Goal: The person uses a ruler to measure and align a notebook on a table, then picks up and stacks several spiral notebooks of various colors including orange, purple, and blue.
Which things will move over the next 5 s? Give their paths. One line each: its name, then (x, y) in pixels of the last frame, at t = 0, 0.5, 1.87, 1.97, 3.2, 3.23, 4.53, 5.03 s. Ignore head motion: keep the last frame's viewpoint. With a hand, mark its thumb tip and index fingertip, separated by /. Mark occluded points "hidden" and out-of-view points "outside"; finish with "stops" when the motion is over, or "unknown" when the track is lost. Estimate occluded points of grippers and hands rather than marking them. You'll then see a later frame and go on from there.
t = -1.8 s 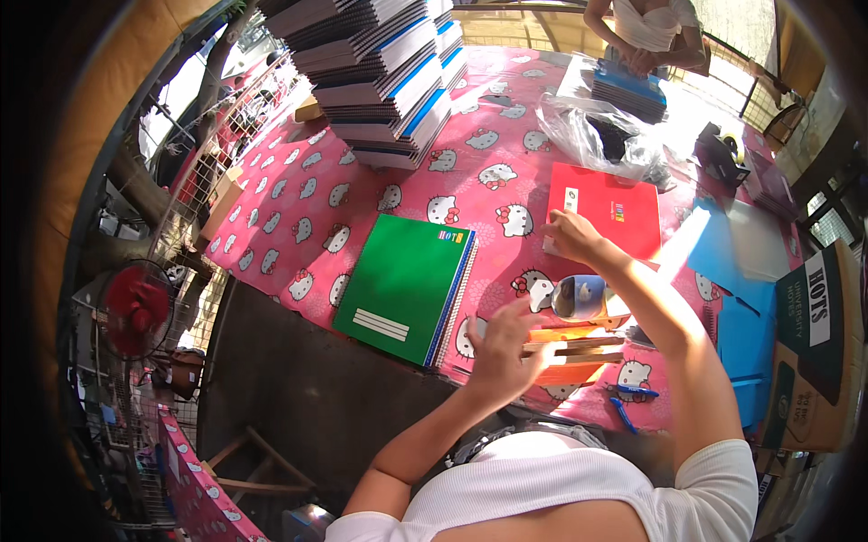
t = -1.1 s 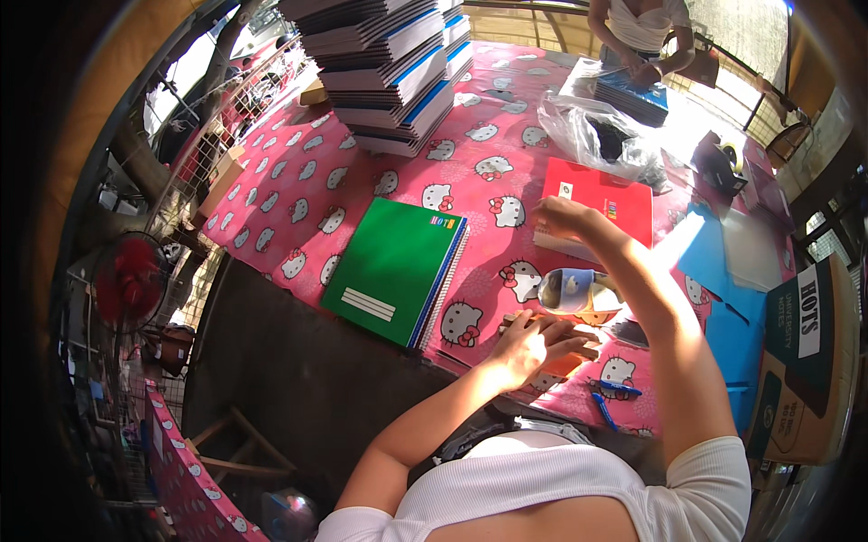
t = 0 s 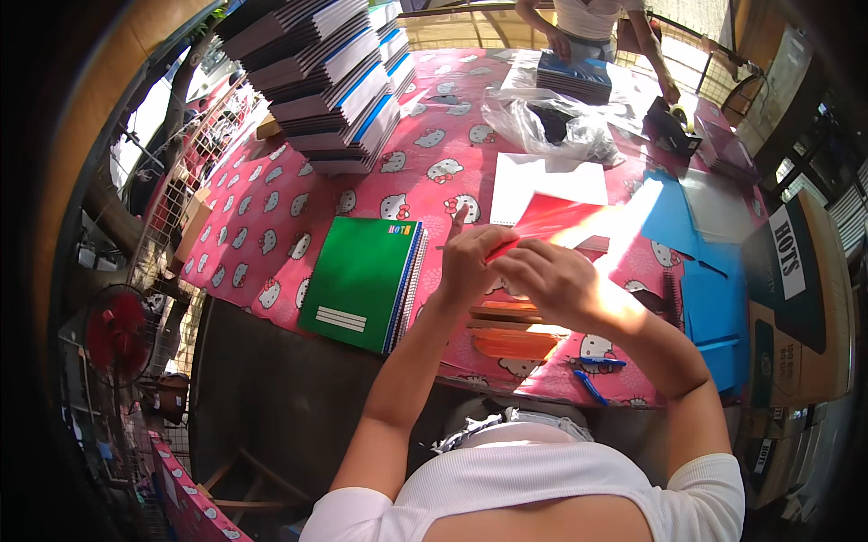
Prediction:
red notebook: (553, 225) (587, 237) (577, 248) (566, 252) (520, 314) (525, 317) (504, 300) (498, 308)
left hand: (507, 254)/(513, 234) (557, 239)/(562, 209) (519, 257)/(514, 230) (483, 266)/(476, 240) (450, 313)/(400, 274) (462, 314)/(402, 274) (598, 321)/(591, 309) (587, 334)/(591, 314)
right hand: (516, 282)/(495, 258) (599, 210)/(592, 162) (672, 292)/(743, 235) (635, 304)/(669, 259) (585, 342)/(601, 321) (609, 328)/(625, 314) (626, 322)/(633, 307) (629, 329)/(632, 315)

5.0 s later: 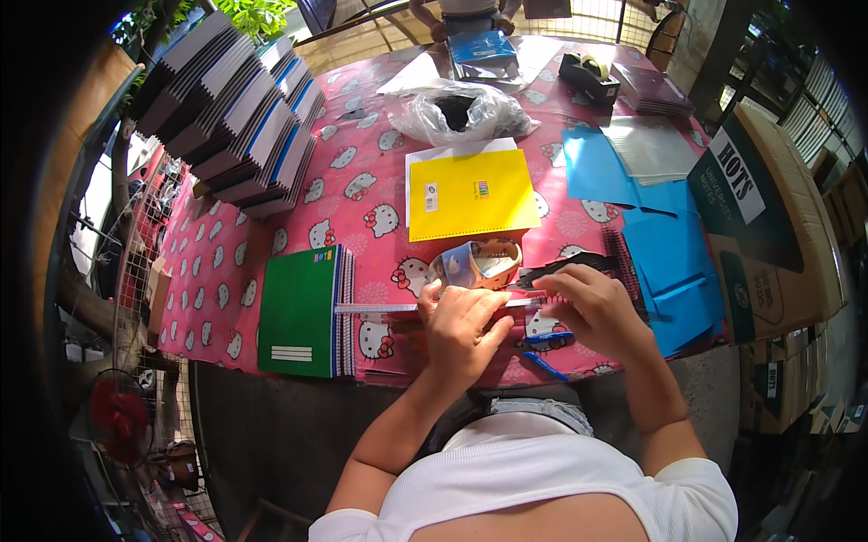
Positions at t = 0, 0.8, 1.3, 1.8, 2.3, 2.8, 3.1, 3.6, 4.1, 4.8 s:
red notebook: (414, 312) (419, 321) (405, 307) (460, 311) (451, 314) (450, 315) (444, 312) (436, 313) (444, 313) (502, 290)
small blue sandal: (477, 264) (473, 266) (542, 264) (563, 233) (541, 224) (479, 253) (431, 256) (420, 238) (464, 255) (464, 255)
blue-handled pliers: (542, 352) (542, 352) (542, 352) (542, 352) (542, 352) (542, 352) (542, 352) (542, 352) (538, 351) (491, 353)
black spiral coil: (556, 301) (560, 313) (560, 313) (560, 313) (560, 313) (560, 313) (560, 313) (560, 313) (560, 313) (506, 273)
left hand: (508, 317)/(504, 296) (511, 335)/(506, 310) (498, 319)/(487, 306) (465, 316)/(449, 295) (442, 312)/(429, 294) (425, 314)/(402, 295) (402, 307)/(375, 288) (367, 305)/(350, 288) (355, 296)/(348, 283) (463, 301)/(451, 303)
right hand: (551, 302)/(549, 288) (510, 255)/(504, 244) (552, 285)/(544, 252) (541, 276)/(523, 241) (522, 265)/(504, 237) (492, 271)/(466, 240) (468, 265)/(448, 243) (436, 268)/(410, 247) (538, 327)/(542, 290) (490, 365)/(501, 320)

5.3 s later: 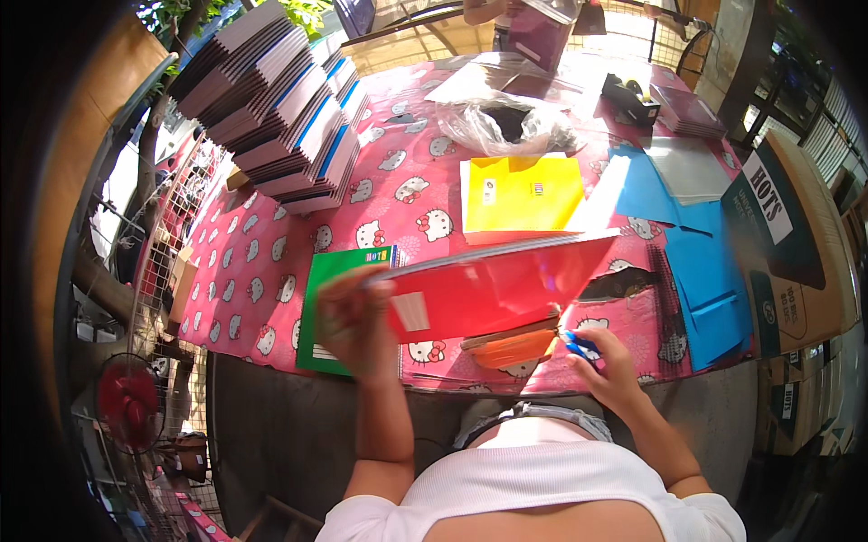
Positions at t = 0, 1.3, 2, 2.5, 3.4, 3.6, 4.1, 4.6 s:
red notebook: (488, 287) (346, 315) stops
yellow notebook: (525, 195) (521, 186) (503, 243) (507, 283) (486, 293) (486, 295) (488, 299) (484, 302)
blue-handled pliers: (579, 346) (599, 352) stops
black spiral coil: (488, 253) (390, 312) stops
black spiral coil: hidden hidden hidden hidden (659, 259) (622, 287) (629, 290) (642, 284)
left hand: (384, 291)/(360, 284) (512, 340)/(505, 296) (462, 249)/(454, 245) (432, 292)/(414, 273) (570, 299)/(562, 265) (569, 293)/(563, 278) (574, 300)/(569, 290) (561, 305)/(563, 288)
right hand: (571, 362)/(577, 333) (472, 229)/(463, 230) (529, 253)/(523, 202) (570, 303)/(574, 280) (635, 268)/(642, 263) (614, 292)/(614, 279) (603, 297)/(603, 285) (593, 293)/(598, 278)

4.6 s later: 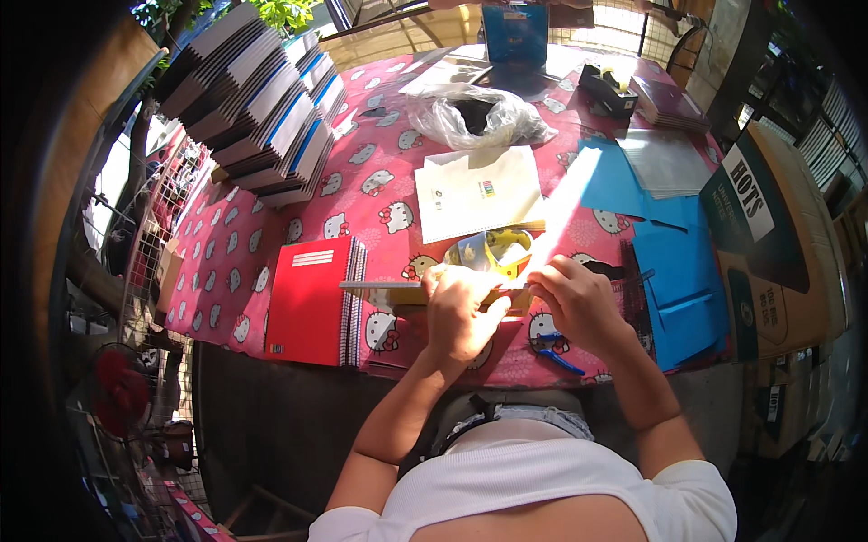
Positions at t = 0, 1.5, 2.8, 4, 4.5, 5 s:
yellow notebook: (418, 294) (454, 291) (491, 295) (481, 295) (467, 295) (480, 297)
small blue sandal: (490, 252) (513, 251) (533, 220) (466, 228) (432, 247) (473, 254)
black spiral coil: (583, 280) (522, 291) stops
left hand: (503, 300)/(502, 282) (445, 303)/(430, 286) (446, 297)/(426, 274) (408, 288)/(388, 268) (391, 288)/(381, 269) (389, 277)/(381, 264)
right hand: (533, 288)/(538, 273) (534, 274)/(515, 241) (514, 267)/(494, 228) (468, 256)/(450, 232) (470, 252)/(450, 234) (562, 347)/(569, 309)

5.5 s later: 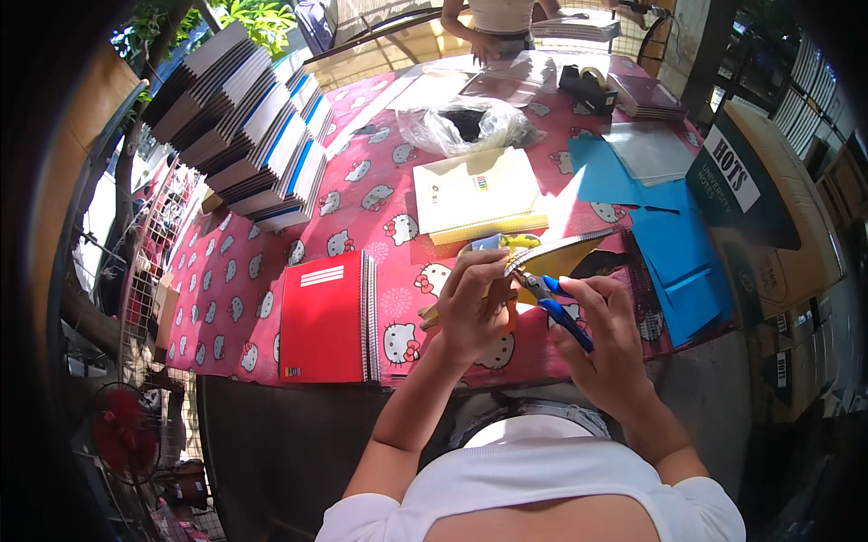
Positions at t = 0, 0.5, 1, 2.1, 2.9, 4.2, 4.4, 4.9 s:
yellow notebook: (553, 263) (528, 267) (324, 322) (329, 321) (320, 318) stops
white notebook: (477, 190) (477, 190) (477, 190) (477, 188) (477, 185) (473, 284) (462, 293) (432, 284)
blue-handled pliers: (555, 302) (534, 316) (571, 343) stops
black spiral coil: (563, 243) (538, 240) (275, 315) stops
left hand: (503, 270)/(505, 264) (462, 266)/(453, 268) (263, 359)/(263, 364) (267, 353)/(261, 352) (479, 315)/(475, 284) (421, 300)/(382, 281) (415, 305)/(375, 294) (512, 298)/(510, 279)
right hand: (556, 333)/(567, 286) (554, 325)/(540, 310) (499, 247)/(493, 229) (440, 231)/(431, 232) (437, 226)/(430, 229) (531, 298)/(532, 280) (518, 304)/(517, 289) (619, 247)/(635, 243)

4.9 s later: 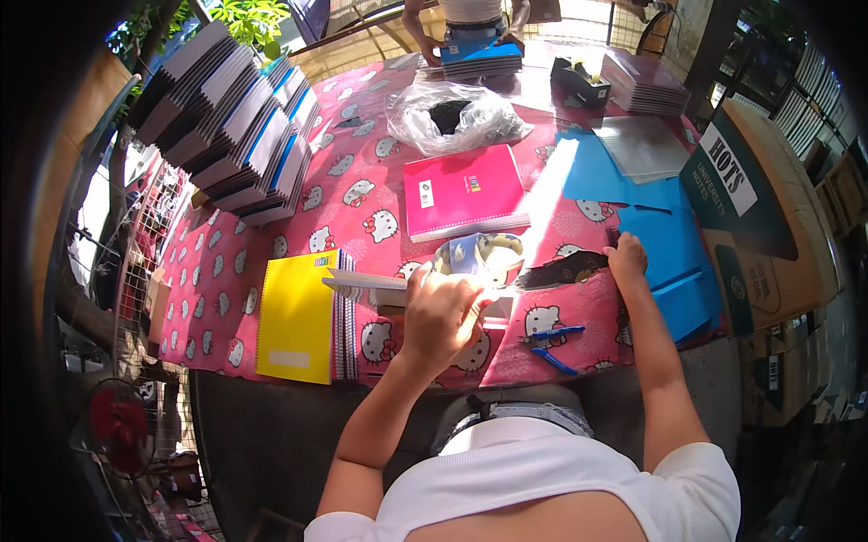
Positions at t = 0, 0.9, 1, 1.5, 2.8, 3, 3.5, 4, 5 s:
white notebook: (400, 289) (394, 298) (393, 298) (394, 296) (374, 301) (375, 297) (421, 305) (419, 309) (400, 314)
small blue sandal: (479, 257) (479, 257) (479, 257) (479, 257) (587, 242) (580, 243) (506, 254) (458, 253) (389, 260)
black spiral coil: (614, 240) (532, 285) (532, 288) (532, 293) (526, 302) stops
left hand: (481, 304)/(479, 284) (492, 297)/(485, 289) (493, 297)/(486, 290) (485, 300)/(477, 290) (473, 316)/(454, 305) (470, 315)/(455, 300) (437, 305)/(421, 286) (413, 298)/(386, 284) (351, 293)/(337, 271)
right hand: (605, 245)/(621, 242) (535, 295)/(533, 277) (536, 293)/(531, 278) (523, 295)/(523, 277) (529, 276)/(522, 249) (535, 278)/(525, 255) (516, 265)/(497, 238) (482, 265)/(466, 236) (419, 270)/(398, 246)

